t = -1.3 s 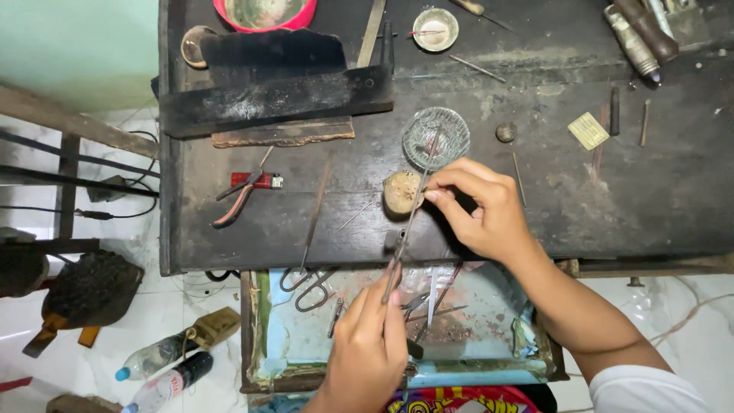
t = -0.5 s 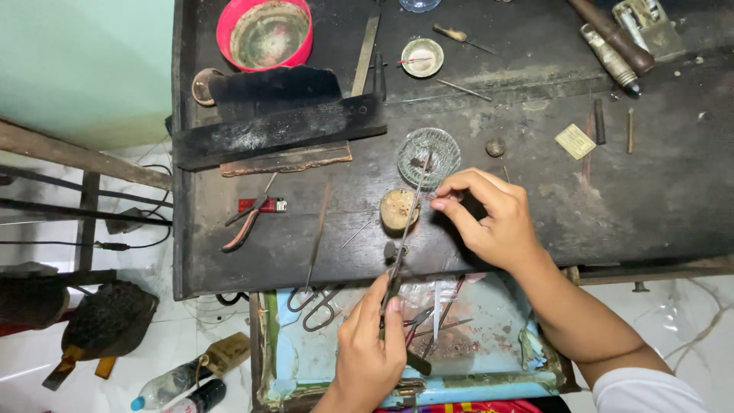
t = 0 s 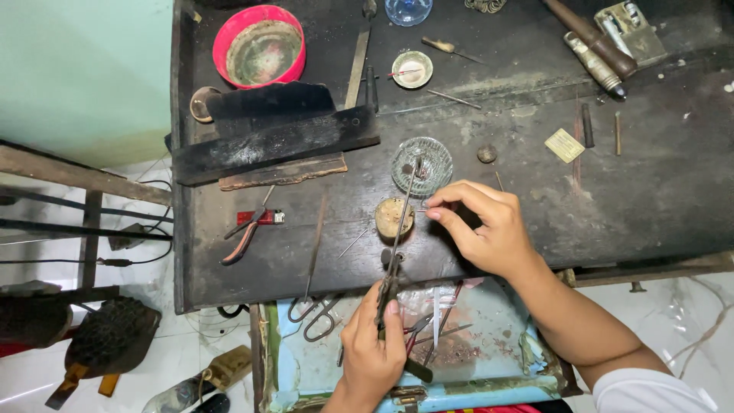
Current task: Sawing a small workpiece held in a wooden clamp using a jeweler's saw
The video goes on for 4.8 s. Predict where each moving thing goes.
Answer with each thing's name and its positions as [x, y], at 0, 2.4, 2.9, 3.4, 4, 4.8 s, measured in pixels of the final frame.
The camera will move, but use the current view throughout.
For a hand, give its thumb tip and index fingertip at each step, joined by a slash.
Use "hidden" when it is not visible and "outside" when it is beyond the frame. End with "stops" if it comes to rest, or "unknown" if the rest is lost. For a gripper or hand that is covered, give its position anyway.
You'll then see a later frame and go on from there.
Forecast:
jeweler's saw: [397, 241] [372, 247] [390, 243] [364, 251] [370, 251] [375, 248]
small thin metal workpiece: [421, 210] hidden [429, 209] [426, 207] [423, 206] [422, 182]
left hand: [391, 307]/[383, 282] [391, 302]/[390, 285] [389, 307]/[390, 288] [380, 313]/[385, 300] [381, 315]/[382, 298] [380, 315]/[375, 295]
right hand: [431, 208]/[434, 208] [415, 228]/[412, 225] [442, 189]/[439, 189] [430, 207]/[427, 205] [427, 215]/[431, 217] [429, 183]/[428, 185]

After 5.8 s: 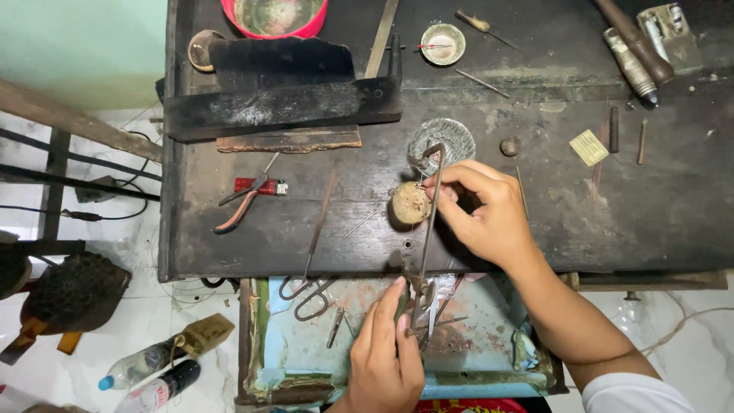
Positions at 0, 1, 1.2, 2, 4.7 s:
left hand: [399, 323]/[398, 282] [403, 319]/[401, 278] [403, 316]/[402, 275] [414, 323]/[407, 270] unknown
right hand: [432, 187]/[433, 191] [434, 187]/[435, 190] [435, 188]/[435, 191] [437, 188]/[432, 187] [442, 204]/[435, 200]

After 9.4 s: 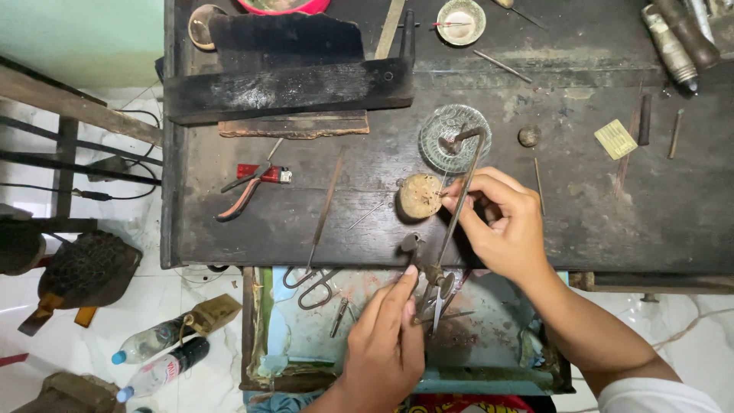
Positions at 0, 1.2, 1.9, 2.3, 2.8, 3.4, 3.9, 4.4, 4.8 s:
jeweler's saw: [450, 227] [432, 225] [436, 214] [438, 209] [430, 225] [431, 226] [440, 205] [444, 192] [447, 191]
left hand: [408, 307]/[413, 271] [410, 304]/[410, 267] [414, 292]/[415, 256] [416, 289]/[416, 253] [409, 306]/[411, 271] [410, 310]/[410, 270] [412, 290]/[414, 256] [415, 280]/[419, 245] [413, 284]/[419, 247]

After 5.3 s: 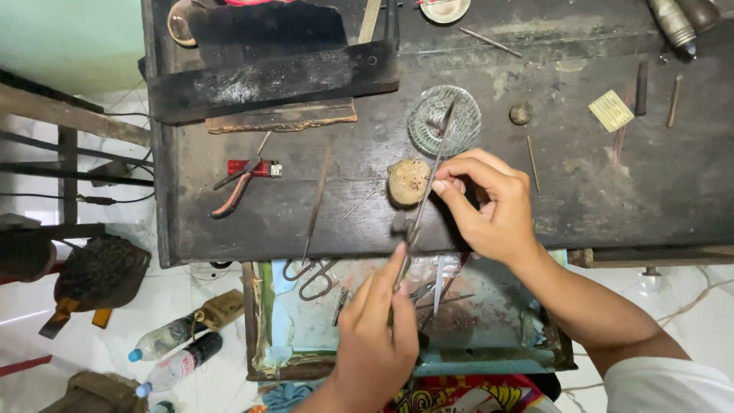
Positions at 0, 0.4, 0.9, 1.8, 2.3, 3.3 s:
jeweler's saw: [422, 201] [425, 210] [424, 208] [348, 218] [340, 217] [347, 218]
small thin metal workpiece: [431, 179] [433, 182] [432, 182] [449, 174] [449, 168] hidden
left hand: [400, 289]/[403, 247] [396, 296]/[400, 255] [392, 296]/[396, 256] [355, 291]/[353, 270] stops
right hand: [439, 179]/[438, 183] [440, 180]/[439, 184] [439, 181]/[439, 184] [457, 178]/[464, 170] [461, 166]/[449, 161] [445, 162]/[433, 168]

